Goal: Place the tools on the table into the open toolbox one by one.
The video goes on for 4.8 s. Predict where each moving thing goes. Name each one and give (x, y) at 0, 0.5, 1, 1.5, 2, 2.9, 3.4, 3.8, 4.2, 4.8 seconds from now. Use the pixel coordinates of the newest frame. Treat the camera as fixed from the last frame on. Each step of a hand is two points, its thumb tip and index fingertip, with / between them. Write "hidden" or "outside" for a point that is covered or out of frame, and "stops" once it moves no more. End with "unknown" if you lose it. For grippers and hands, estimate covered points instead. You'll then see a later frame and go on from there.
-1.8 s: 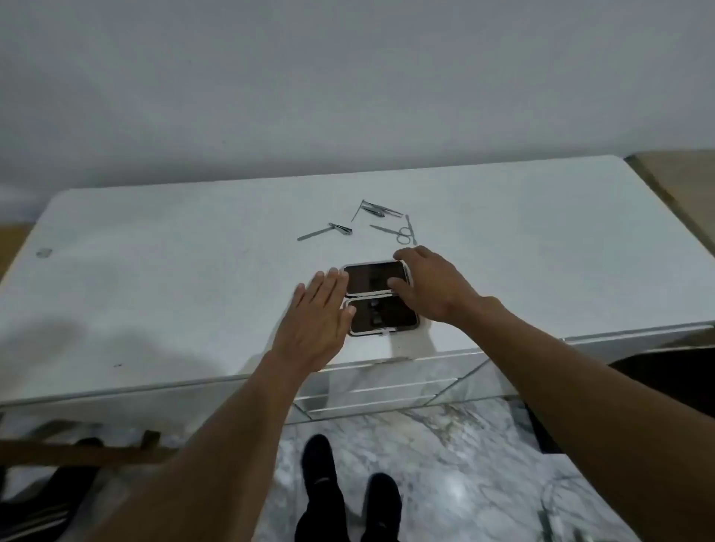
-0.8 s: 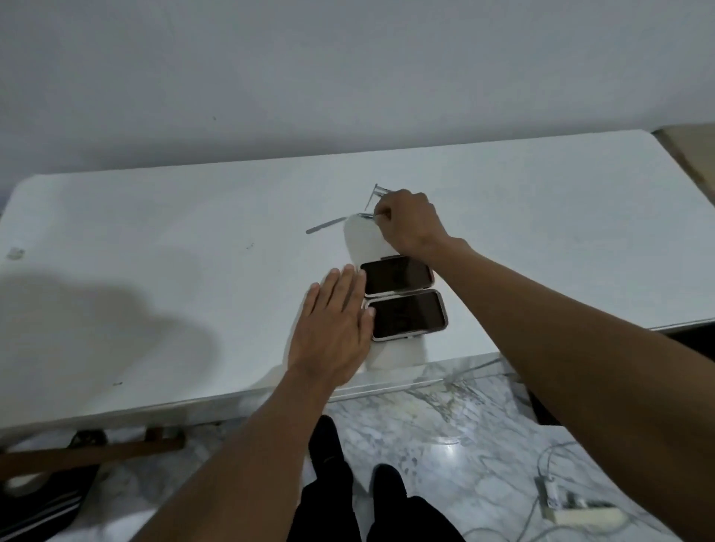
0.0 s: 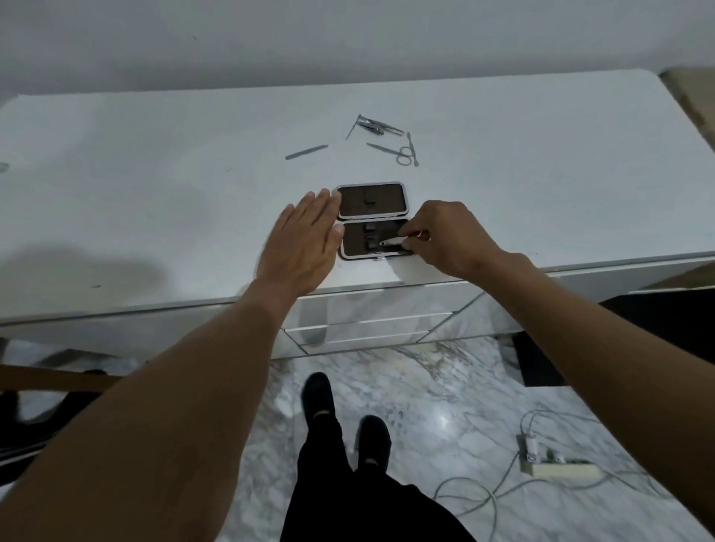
large silver nail clipper: (397, 240) (382, 243) (371, 245) stops
small silver nail clipper: (371, 129) (371, 129) (371, 129) (371, 129) (371, 129) (396, 223) (392, 225) (386, 224) (370, 227) (373, 227)
left hand: (336, 225)/(334, 194) (340, 228)/(334, 192) (343, 237)/(334, 190) stops
right hand: (408, 239)/(402, 237) (396, 237)/(389, 237) (387, 239)/(382, 240) (395, 200)/(396, 202) (382, 129)/(374, 135) (409, 217)/(404, 215) (409, 218)/(404, 220) (396, 214)/(391, 217) (383, 219)/(382, 223) (400, 153)/(401, 163)

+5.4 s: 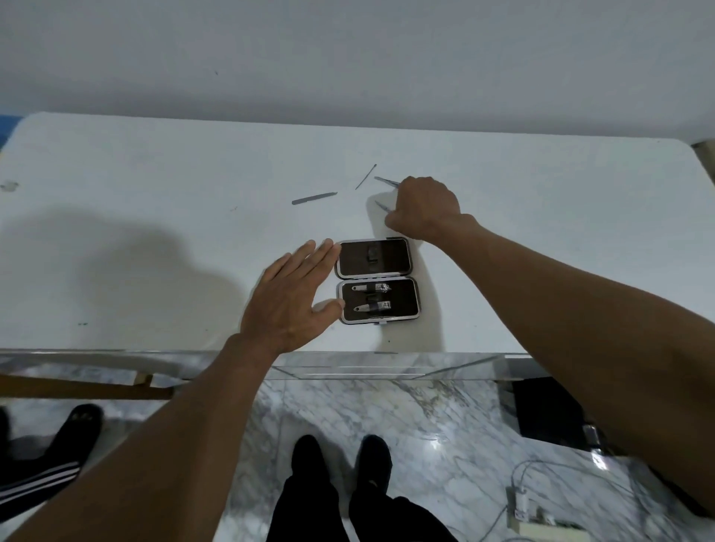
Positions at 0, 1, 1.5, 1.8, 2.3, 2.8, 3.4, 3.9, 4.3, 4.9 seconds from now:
small metal scissors: (387, 210) (414, 234) (430, 240) (415, 287) (413, 295) (416, 301) (406, 298) (385, 301) stops
left hand: (337, 298)/(336, 243) (338, 300)/(335, 245) (343, 302)/(337, 244) (343, 297)/(336, 242) (346, 317)/(338, 242) stops
right hand: (399, 217)/(405, 210) (425, 243)/(423, 220) (445, 238)/(434, 239) (421, 286)/(421, 278) (434, 290)/(431, 291) (443, 296)/(443, 311) (437, 295)/(433, 306) (410, 293)/(408, 296) (409, 291)/(408, 298) (417, 255)/(412, 253)

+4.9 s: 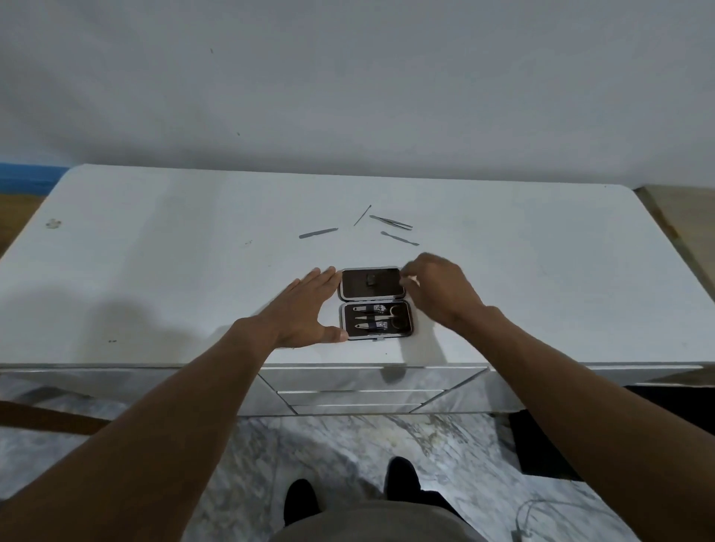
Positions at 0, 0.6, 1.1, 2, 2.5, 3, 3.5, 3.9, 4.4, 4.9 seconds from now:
metal cuticle pusher: (400, 238) (401, 245) (415, 266) (418, 262) (411, 257) (408, 257) (411, 271) (398, 268) (391, 271) (382, 272)
right hand: (408, 277)/(403, 277) (423, 253)/(413, 252) (425, 275)/(422, 262) (429, 267)/(410, 246) (426, 258)/(399, 252) (420, 260)/(404, 264) (400, 273)/(416, 281) (408, 264)/(400, 270) (402, 269)/(406, 268) (402, 266)/(390, 268)

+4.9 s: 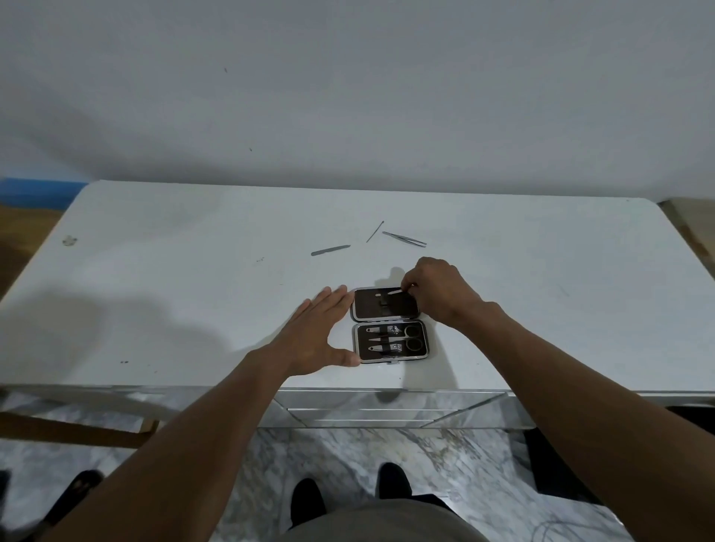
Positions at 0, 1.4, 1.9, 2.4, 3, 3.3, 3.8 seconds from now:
metal cuticle pusher: (395, 292) (381, 294) stops
thin metal ear pick: (375, 231) hidden hidden (375, 261) (381, 264) (404, 255) (411, 295)
right hand: (416, 286)/(404, 288) (383, 247)/(372, 235) (379, 253)/(369, 255) (385, 264)/(383, 253) (388, 276)/(397, 260) (404, 270)/(399, 268) (429, 286)/(418, 291)

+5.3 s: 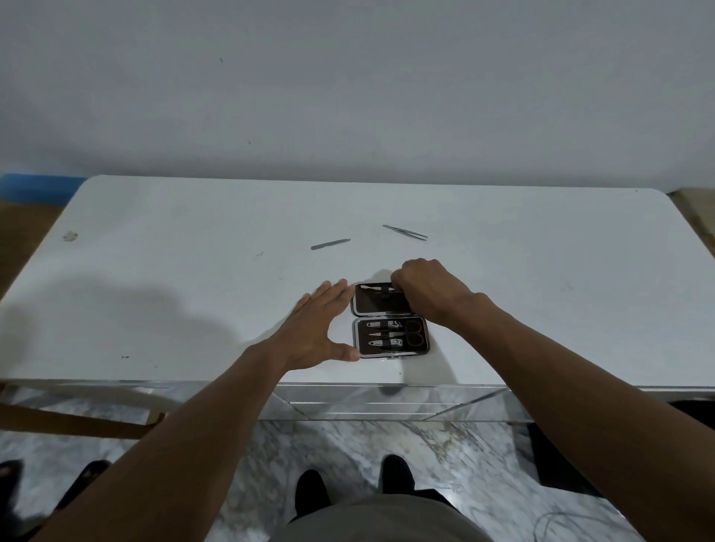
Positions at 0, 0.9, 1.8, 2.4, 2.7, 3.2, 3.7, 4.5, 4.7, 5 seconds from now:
metal tweezers: (406, 231) (406, 231) (394, 226) (419, 260) (412, 286) (410, 307) (390, 298) (383, 298) stops
right hand: (417, 283)/(406, 285) (414, 284)/(400, 274) (414, 249)/(401, 233) (435, 267)/(425, 264) (430, 280)/(424, 278) (433, 299)/(425, 300) (415, 293)/(407, 295) (411, 292)/(399, 294) (408, 292)/(398, 295) (411, 290)/(395, 288)

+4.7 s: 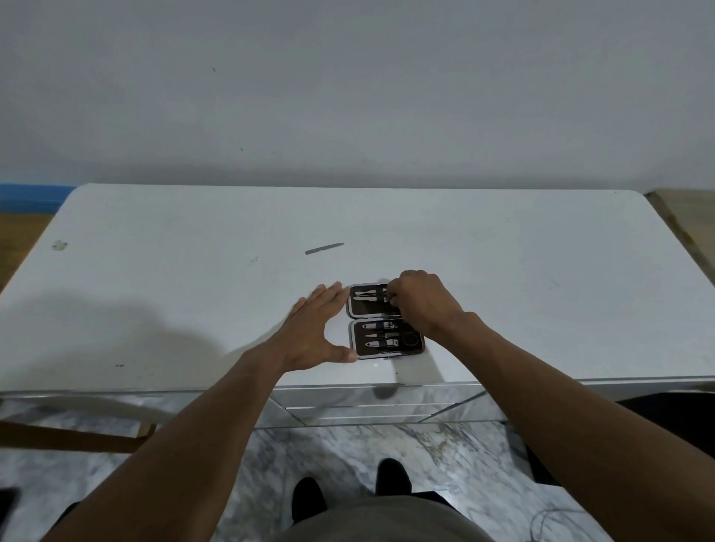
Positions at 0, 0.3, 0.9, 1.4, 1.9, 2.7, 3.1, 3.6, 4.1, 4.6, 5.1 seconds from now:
flat metal nail file: (324, 248) (324, 248) (324, 248) (324, 248) (318, 249) (409, 268) (413, 286) (418, 298) (411, 302) (411, 299) (407, 306)
right hand: (402, 293)/(392, 296) (404, 291)/(389, 290) (401, 285)/(395, 289) (339, 244)/(334, 243) (336, 243)/(329, 240) (410, 279)/(409, 259) (420, 277)/(418, 266) (423, 301)/(425, 289) (426, 297)/(413, 299) (434, 296)/(418, 293) (434, 298)/(408, 296)

